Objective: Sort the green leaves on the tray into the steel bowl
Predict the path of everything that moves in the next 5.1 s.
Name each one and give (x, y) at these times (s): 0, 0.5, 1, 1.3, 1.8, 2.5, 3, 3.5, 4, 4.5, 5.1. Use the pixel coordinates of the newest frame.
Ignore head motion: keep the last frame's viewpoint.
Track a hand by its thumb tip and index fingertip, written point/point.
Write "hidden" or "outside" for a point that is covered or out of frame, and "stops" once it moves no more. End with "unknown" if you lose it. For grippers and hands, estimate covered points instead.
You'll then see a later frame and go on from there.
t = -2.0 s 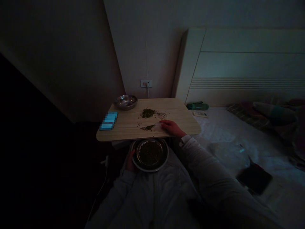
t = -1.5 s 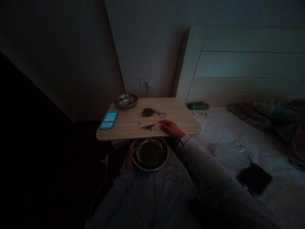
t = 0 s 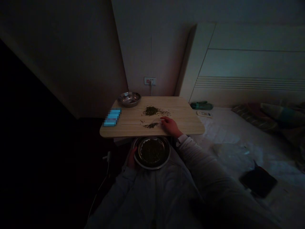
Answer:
small clear plastic scraper: (158, 122) (155, 126) (154, 126) (161, 125) (160, 129) (159, 129) (156, 128) (158, 128) (156, 128) stops
right hand: (162, 122)/(159, 119) (161, 124)/(157, 122) (161, 124)/(158, 122) (166, 124)/(163, 122) (166, 127)/(162, 125) (164, 127)/(160, 125) (161, 128)/(158, 126) (163, 127)/(159, 125) (160, 127)/(156, 125) (159, 128)/(156, 126) (161, 130)/(157, 127)

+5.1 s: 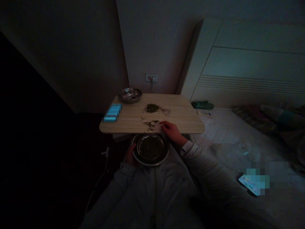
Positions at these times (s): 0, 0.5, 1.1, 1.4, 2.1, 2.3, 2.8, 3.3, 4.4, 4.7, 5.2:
small clear plastic scraper: (157, 127) (158, 126) (157, 126) (157, 126) (155, 125) (154, 125) (149, 126) (147, 127) (159, 124) (156, 125) (156, 126)
right hand: (161, 127)/(158, 124) (163, 126)/(160, 123) (161, 125)/(158, 122) (161, 125)/(158, 122) (159, 124)/(156, 122) (158, 124)/(155, 122) (154, 124)/(151, 122) (152, 126)/(149, 123) (163, 122)/(160, 120) (162, 123)/(159, 121) (162, 124)/(159, 123)

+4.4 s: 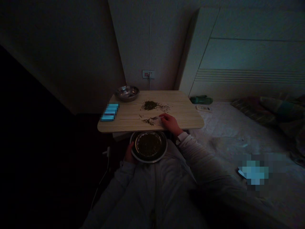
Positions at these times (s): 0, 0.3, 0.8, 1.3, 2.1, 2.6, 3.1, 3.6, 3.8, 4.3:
small clear plastic scraper: (157, 121) (155, 122) (154, 123) (160, 123) (158, 123) (157, 122) (157, 122) (156, 122) (154, 122) (149, 124)
right hand: (161, 119)/(159, 117) (161, 119)/(157, 118) (161, 121)/(157, 120) (164, 122)/(161, 121) (163, 122)/(159, 121) (162, 122)/(159, 121) (163, 122)/(159, 121) (160, 121)/(157, 119) (158, 121)/(155, 119) (154, 123)/(151, 121)

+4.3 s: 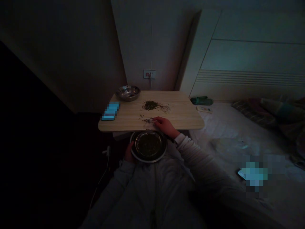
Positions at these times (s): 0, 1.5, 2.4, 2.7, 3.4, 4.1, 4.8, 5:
small clear plastic scraper: (150, 124) (160, 123) (161, 123) (161, 122) (159, 123) (162, 122) stops
right hand: (155, 123)/(151, 121) (165, 122)/(161, 121) (166, 122)/(163, 121) (166, 121)/(163, 120) (164, 122)/(161, 121) (167, 122)/(164, 120) stops

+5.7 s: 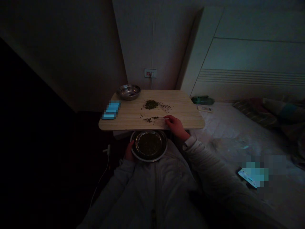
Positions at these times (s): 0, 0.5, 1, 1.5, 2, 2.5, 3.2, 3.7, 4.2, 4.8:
small clear plastic scraper: (160, 122) (158, 123) (156, 124) (159, 123) (165, 119) (165, 109) (158, 115) (157, 120) stops
right hand: (165, 120)/(162, 119) (163, 122)/(160, 121) (160, 124)/(157, 122) (163, 123)/(162, 121) (170, 118)/(168, 117) (170, 109)/(168, 107) (163, 114)/(160, 113) (161, 118)/(158, 117) (161, 119)/(158, 118) (160, 121)/(157, 120)

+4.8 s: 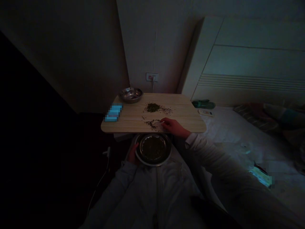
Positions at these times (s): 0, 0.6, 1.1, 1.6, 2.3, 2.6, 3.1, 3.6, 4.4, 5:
small clear plastic scraper: (157, 125) (159, 125) (162, 124) (158, 124) (158, 128) (158, 126) (159, 125) (158, 124) (154, 129) (152, 129)

